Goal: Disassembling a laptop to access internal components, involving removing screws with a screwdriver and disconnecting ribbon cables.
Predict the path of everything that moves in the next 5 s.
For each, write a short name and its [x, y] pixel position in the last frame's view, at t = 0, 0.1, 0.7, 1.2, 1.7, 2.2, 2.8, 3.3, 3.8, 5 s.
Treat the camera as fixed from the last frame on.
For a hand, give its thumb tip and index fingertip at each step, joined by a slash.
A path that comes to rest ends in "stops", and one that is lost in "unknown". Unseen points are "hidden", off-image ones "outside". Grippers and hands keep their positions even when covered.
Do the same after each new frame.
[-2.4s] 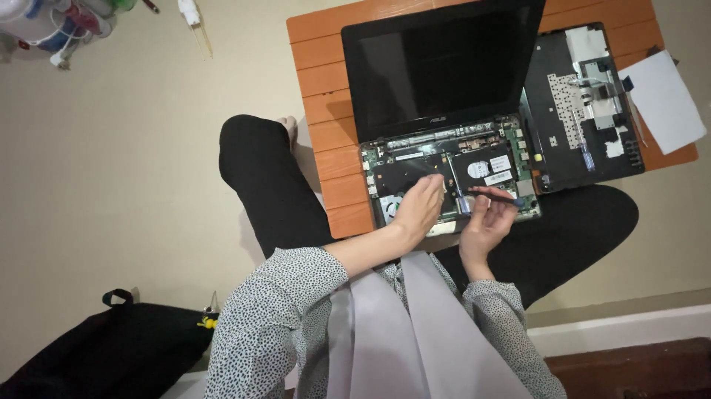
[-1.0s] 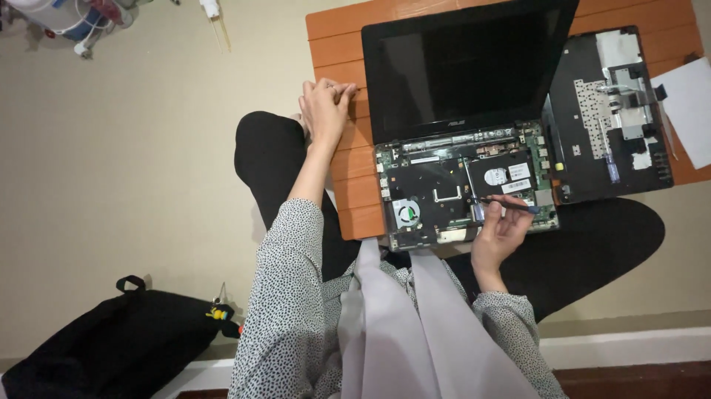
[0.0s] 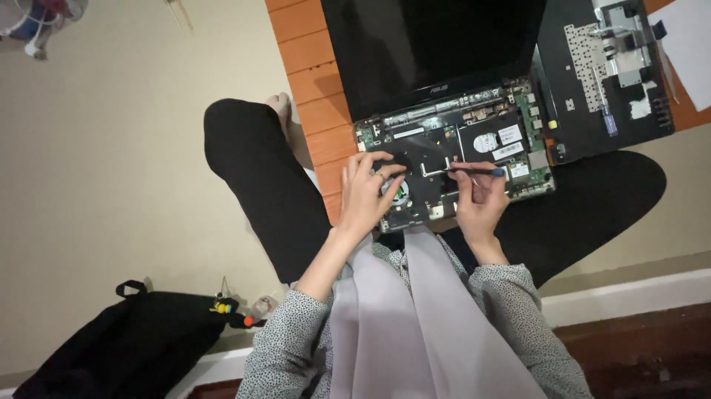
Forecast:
black screwdriver with blue cap: [477, 171] [481, 169] [496, 159] [516, 168] [503, 168] [472, 151] [440, 148] stops
screwdriver with clear blue handle: [462, 153] [462, 153] [462, 153] [462, 153] [462, 153] [462, 153] [467, 167] [435, 183] [416, 180] [407, 177]
left hand: [402, 180]/[405, 171] [399, 180]/[406, 173] [380, 172]/[386, 150] [388, 182]/[390, 161] [386, 205]/[382, 180] [381, 205]/[379, 179] [382, 202]/[384, 184] [386, 204]/[368, 176] stops
right hand: [459, 170]/[473, 163] [462, 168]/[476, 162] [480, 158]/[491, 153] [499, 166]/[508, 164] [488, 166]/[496, 163] [460, 163]/[461, 155] [469, 184]/[479, 180] [453, 185]/[449, 181] [431, 181]/[425, 179] [420, 179]/[415, 181]

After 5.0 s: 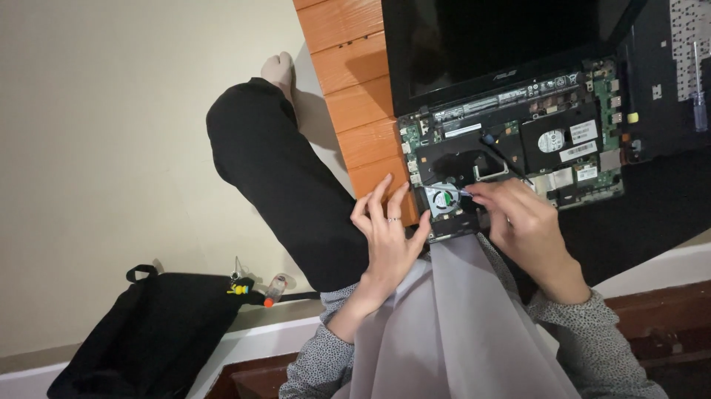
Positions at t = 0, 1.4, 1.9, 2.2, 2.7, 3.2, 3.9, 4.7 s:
left hand: [430, 211]/[411, 184] [432, 182]/[422, 183] [417, 189]/[416, 194] [423, 178]/[424, 183] [395, 158]/[398, 139] [412, 170]/[405, 156] [411, 173]/[406, 157] [413, 177]/[408, 160]
right hand: [477, 192]/[470, 194] [455, 182]/[440, 180] [424, 190]/[437, 194] [446, 169]/[443, 169] [456, 183]/[455, 191] [454, 186]/[451, 198] [464, 194]/[462, 196] [449, 202]/[454, 196]

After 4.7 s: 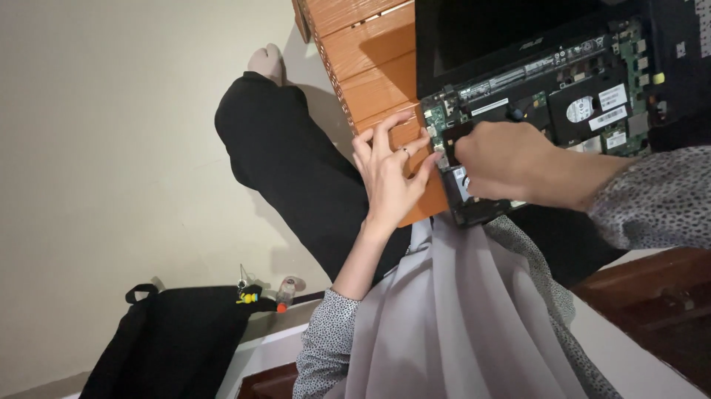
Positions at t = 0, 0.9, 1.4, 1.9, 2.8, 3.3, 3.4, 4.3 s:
screwdriver with clear blue handle: hidden [462, 179] [460, 182] [461, 185] [464, 192] stops
left hand: [440, 154]/[433, 136] [440, 153]/[432, 136] [439, 155]/[431, 140] [436, 158]/[432, 144] stops
right hand: [478, 177]/[481, 170] [474, 186]/[463, 196] [477, 189]/[469, 197] [483, 182]/[486, 184] [470, 196]/[465, 211] [492, 198]/[487, 196] [485, 202]/[475, 182] [473, 199]/[458, 201]

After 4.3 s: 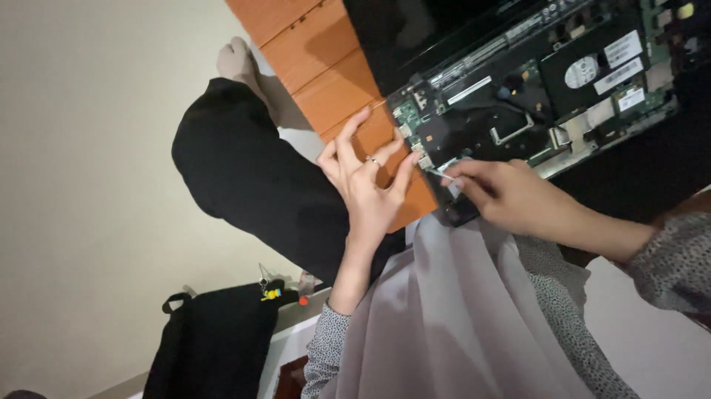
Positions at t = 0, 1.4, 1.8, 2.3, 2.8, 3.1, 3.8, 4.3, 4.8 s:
right hand: [460, 183]/[446, 186] [459, 188]/[447, 188] [466, 200]/[450, 190] [445, 187]/[433, 203] [456, 193]/[445, 187] [472, 200]/[456, 193] [460, 186]/[448, 206] [471, 194]/[454, 199] [482, 189]/[472, 177]

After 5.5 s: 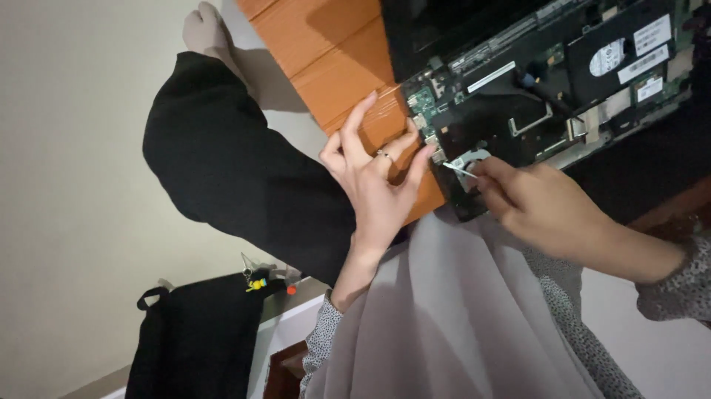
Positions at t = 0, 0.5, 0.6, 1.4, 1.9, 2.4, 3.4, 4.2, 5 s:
screwdriver with clear blue handle: [467, 173] [468, 172] [465, 165] [457, 159] [459, 152] [458, 158] [455, 169] [454, 161] [481, 142]
right hand: [493, 189]/[479, 180] [491, 182]/[474, 184] [495, 178]/[475, 169] [508, 164]/[490, 161] [475, 156]/[480, 184] [483, 165]/[477, 164] [466, 167]/[467, 183] [478, 171]/[475, 182] [493, 157]/[494, 158]

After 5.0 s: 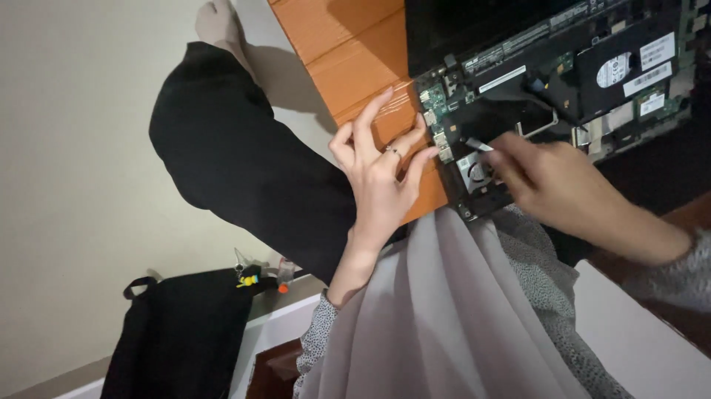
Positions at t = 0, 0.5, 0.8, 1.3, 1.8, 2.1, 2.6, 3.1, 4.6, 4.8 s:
black screwdriver with blue cap: [554, 102] [554, 102] [554, 99] [482, 133] [477, 147] [474, 148] [471, 150] [469, 150] [483, 134] [488, 128]
screwdriver with clear blue handle: [484, 147] [533, 134] stops
left hand: [436, 147]/[428, 127] [439, 166]/[441, 146] [436, 163]/[437, 140] [431, 149]/[441, 136] [433, 146]/[443, 136] [444, 152]/[445, 149] [445, 150]/[436, 151] [446, 150]/[434, 159] [425, 133]/[438, 120] [414, 133]/[426, 122]
right hand: [496, 163]/[497, 165] [557, 128]/[564, 88] [571, 124]/[573, 106] [461, 146]/[460, 132] [460, 150]/[456, 145] [458, 150]/[451, 143] [448, 164]/[447, 146] [453, 144]/[450, 147] [459, 143]/[458, 134] [458, 140]/[461, 132]

